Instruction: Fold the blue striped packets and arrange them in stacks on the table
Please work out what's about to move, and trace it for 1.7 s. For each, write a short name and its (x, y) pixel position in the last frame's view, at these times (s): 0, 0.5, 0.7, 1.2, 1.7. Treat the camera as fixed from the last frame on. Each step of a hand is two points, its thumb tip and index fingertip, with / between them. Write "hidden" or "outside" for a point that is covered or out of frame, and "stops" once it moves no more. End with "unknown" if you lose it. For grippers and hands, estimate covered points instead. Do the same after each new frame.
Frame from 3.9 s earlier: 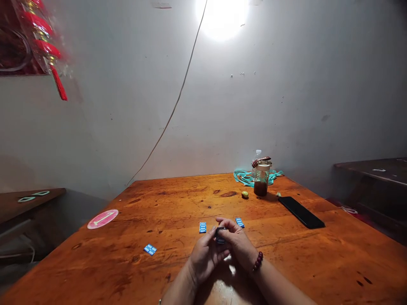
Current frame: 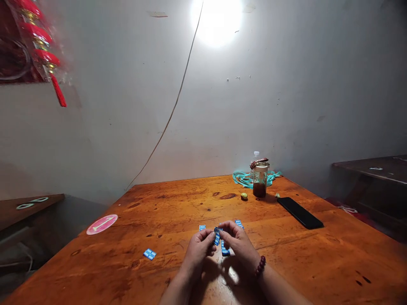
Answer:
stack of blue striped packets: (217, 237) (220, 238) (221, 238) (245, 236) (246, 242)
left hand: (218, 232)/(218, 237) (216, 233)/(220, 238) (220, 235)/(221, 240) (212, 228)/(214, 228) (213, 228)/(215, 229)
right hand: (220, 231)/(219, 231) (221, 231)/(223, 235) (221, 231)/(224, 235) (244, 232)/(245, 233) (252, 237)/(249, 238)

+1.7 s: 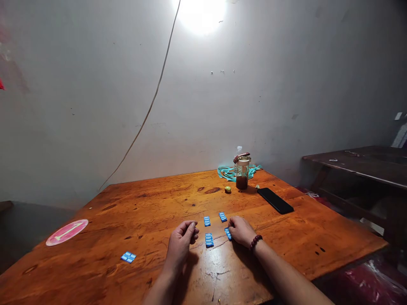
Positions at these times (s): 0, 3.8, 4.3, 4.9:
left hand: (196, 224)/(198, 225) (171, 241)/(175, 239) (198, 188)/(205, 184) (191, 196)/(198, 195)

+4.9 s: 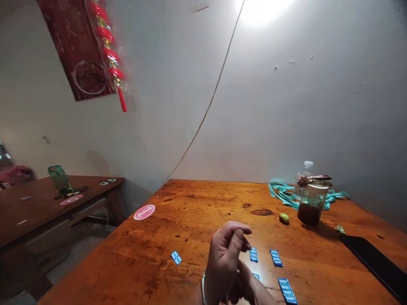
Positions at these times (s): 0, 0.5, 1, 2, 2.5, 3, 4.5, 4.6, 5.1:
stack of blue striped packets: (287, 291) (287, 291) (287, 291) (267, 289) (256, 288) hidden hidden hidden hidden
stack of blue striped packets: (228, 245) (228, 245) (228, 245) (231, 247) (237, 256) (239, 264) hidden hidden hidden
stack of blue striped packets: (254, 254) (254, 254) (254, 254) (254, 254) (245, 258) (246, 266) hidden hidden hidden
stack of blue striped packets: (276, 258) (276, 258) (276, 258) (260, 259) (251, 260) (253, 267) hidden hidden hidden
stack of blue striped packets: (225, 270) (225, 270) (225, 270) (230, 272) (232, 274) (233, 273) hidden hidden hidden
stack of blue striped packets: (256, 277) (256, 277) (256, 277) (256, 277) (251, 284) (252, 288) hidden hidden hidden
left hand: (241, 233)/(250, 233) (205, 216)/(207, 214) (222, 236)/(223, 227) (238, 260)/(233, 239) (242, 287)/(241, 244) (241, 283)/(242, 251) (231, 253)/(233, 252) (234, 264)/(237, 257) (231, 249)/(234, 255)
right hand: (235, 272)/(230, 248) (304, 230)/(306, 228) (280, 240)/(275, 240) (259, 261)/(260, 241) (256, 266)/(249, 249) (265, 289)/(262, 274) (268, 258)/(264, 253) (266, 262)/(261, 255) (266, 261)/(265, 266)

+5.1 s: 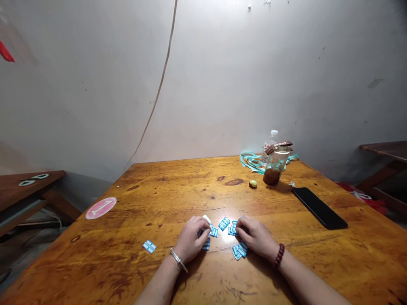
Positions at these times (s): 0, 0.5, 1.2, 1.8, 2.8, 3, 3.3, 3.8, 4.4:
loose pile of blue striped packets: (225, 237) (224, 238) (225, 238) (225, 239) (228, 237) (228, 240) (233, 246) (232, 251) (236, 251)
left hand: (207, 227)/(211, 232) (208, 230)/(213, 222) (208, 227)/(206, 229) (209, 229)/(209, 232) (197, 225)/(206, 215) (193, 224)/(203, 215) (210, 229)/(216, 225) (215, 232)/(218, 236) (220, 234)/(223, 230)
right hand: (240, 228)/(239, 233) (241, 224)/(239, 228) (240, 225)/(239, 229) (241, 224)/(239, 227) (246, 218)/(244, 220) (238, 229)/(239, 233) (240, 222)/(236, 220) (234, 232)/(231, 226) (236, 225)/(236, 228)

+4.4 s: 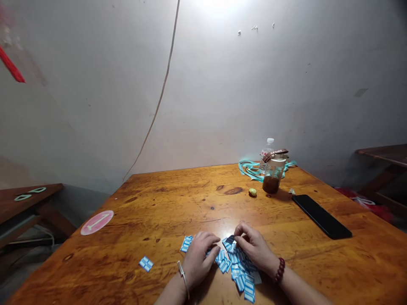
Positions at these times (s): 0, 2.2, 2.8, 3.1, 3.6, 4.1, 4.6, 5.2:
loose pile of blue striped packets: (237, 267) (220, 250) (223, 255) (223, 255) (231, 257) (222, 257) (218, 260) (217, 260)
left hand: (220, 248)/(223, 243) (210, 244)/(215, 242) (209, 242)/(214, 243) (208, 241)/(213, 241) (222, 258)/(226, 250) (193, 234)/(196, 233) (207, 258)/(208, 249) (201, 236)/(203, 242)
right hand: (237, 237)/(236, 241) (240, 254)/(238, 251) (232, 239)/(233, 243) (234, 238)/(231, 235) (236, 235)/(234, 235) (240, 232)/(239, 238) (228, 251)/(224, 249) (227, 251)/(225, 253)

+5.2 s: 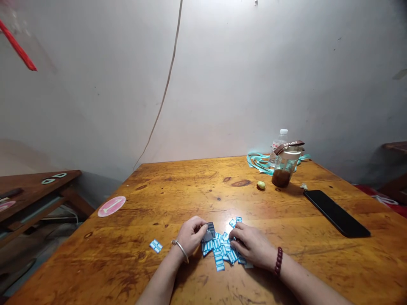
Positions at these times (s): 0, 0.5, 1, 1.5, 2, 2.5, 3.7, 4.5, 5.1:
loose pile of blue striped packets: (223, 248) (221, 247) (222, 249) (222, 246) (228, 250) (226, 247) (221, 257) (241, 263) (241, 263)
left hand: (208, 225)/(210, 230) (202, 221)/(201, 226) (214, 253)/(215, 240) (209, 222)/(209, 229) (215, 223)/(215, 223) (206, 228)/(209, 218) (207, 227)/(210, 233) (212, 222)/(213, 220) (234, 224)/(234, 224)
right hand: (233, 240)/(231, 242) (234, 240)/(232, 242) (233, 240)/(231, 242) (232, 237)/(230, 240) (235, 227)/(236, 235) (242, 226)/(237, 219) (229, 245)/(228, 241) (239, 230)/(228, 220) (237, 223)/(236, 222)

